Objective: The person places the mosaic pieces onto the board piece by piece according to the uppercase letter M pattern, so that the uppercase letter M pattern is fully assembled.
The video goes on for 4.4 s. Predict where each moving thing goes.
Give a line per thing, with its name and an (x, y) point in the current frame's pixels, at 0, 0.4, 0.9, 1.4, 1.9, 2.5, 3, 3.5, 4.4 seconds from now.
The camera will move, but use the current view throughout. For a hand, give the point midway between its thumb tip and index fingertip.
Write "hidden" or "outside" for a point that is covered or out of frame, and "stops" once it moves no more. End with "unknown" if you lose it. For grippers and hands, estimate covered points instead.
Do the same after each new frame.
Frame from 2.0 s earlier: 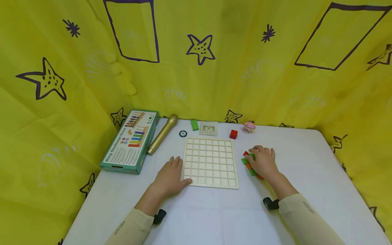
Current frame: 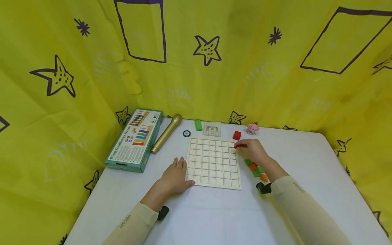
red quarter-circle mosaic piece: (236, 147) (223, 146) (210, 147) (202, 149) (199, 151) stops
right hand: (239, 148) (228, 146) (214, 148) (205, 149) (202, 151) (200, 152) (200, 152) (201, 152) (216, 150)

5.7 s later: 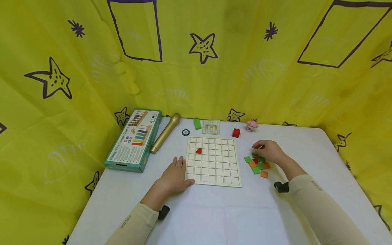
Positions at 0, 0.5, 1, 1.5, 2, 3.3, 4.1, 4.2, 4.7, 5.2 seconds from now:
green square mosaic piece: (255, 155) (255, 155) (255, 155) (255, 154) (251, 150) (222, 144) (210, 148) (209, 148) (205, 150) (205, 151)
right hand: (255, 150) (257, 154) (258, 155) (258, 155) (255, 149) (227, 143) (214, 146) (213, 147) (209, 148) (208, 150)

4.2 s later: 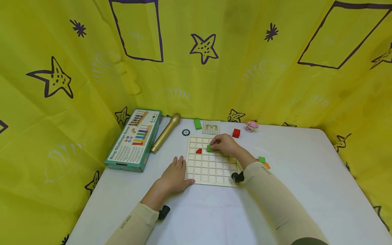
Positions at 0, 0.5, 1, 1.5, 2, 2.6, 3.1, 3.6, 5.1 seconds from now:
right hand: (213, 147) (209, 148) (208, 150) (208, 151) (209, 151) (215, 149) (230, 147) (246, 147) (269, 162)

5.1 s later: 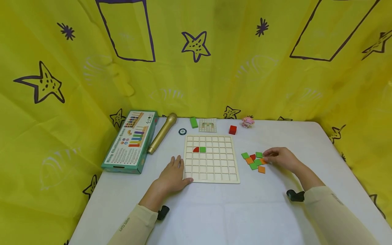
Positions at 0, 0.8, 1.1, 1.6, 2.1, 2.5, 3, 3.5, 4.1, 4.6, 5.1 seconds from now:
orange square mosaic piece: (263, 161) (263, 161) (265, 160) (262, 154) (252, 148) (244, 145) (234, 144) (226, 144) (217, 145) (212, 148) (210, 149)
right hand: (266, 157) (267, 162) (267, 162) (265, 155) (255, 147) (247, 145) (239, 144) (230, 143) (221, 145) (216, 147) (213, 148)

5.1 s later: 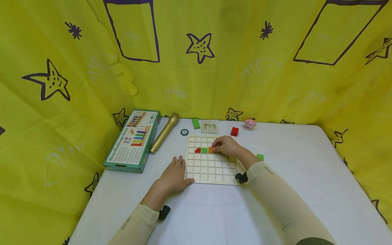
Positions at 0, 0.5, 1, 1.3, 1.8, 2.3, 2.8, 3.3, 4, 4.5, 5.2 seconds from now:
right hand: (215, 149) (214, 151) (215, 151) (218, 148) (230, 146) (244, 146) (255, 150) (262, 155) (263, 157) (264, 158) (265, 154)

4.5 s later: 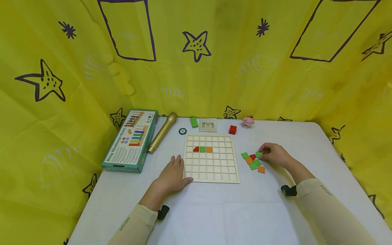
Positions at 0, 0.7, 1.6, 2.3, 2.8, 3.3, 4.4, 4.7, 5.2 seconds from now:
green square mosaic piece: (259, 154) (258, 152) (244, 145) (231, 143) (224, 146) (218, 147) (216, 150) stops
right hand: (262, 155) (263, 152) (249, 144) (236, 143) (228, 145) (222, 146) (219, 149) (219, 149) (224, 147)

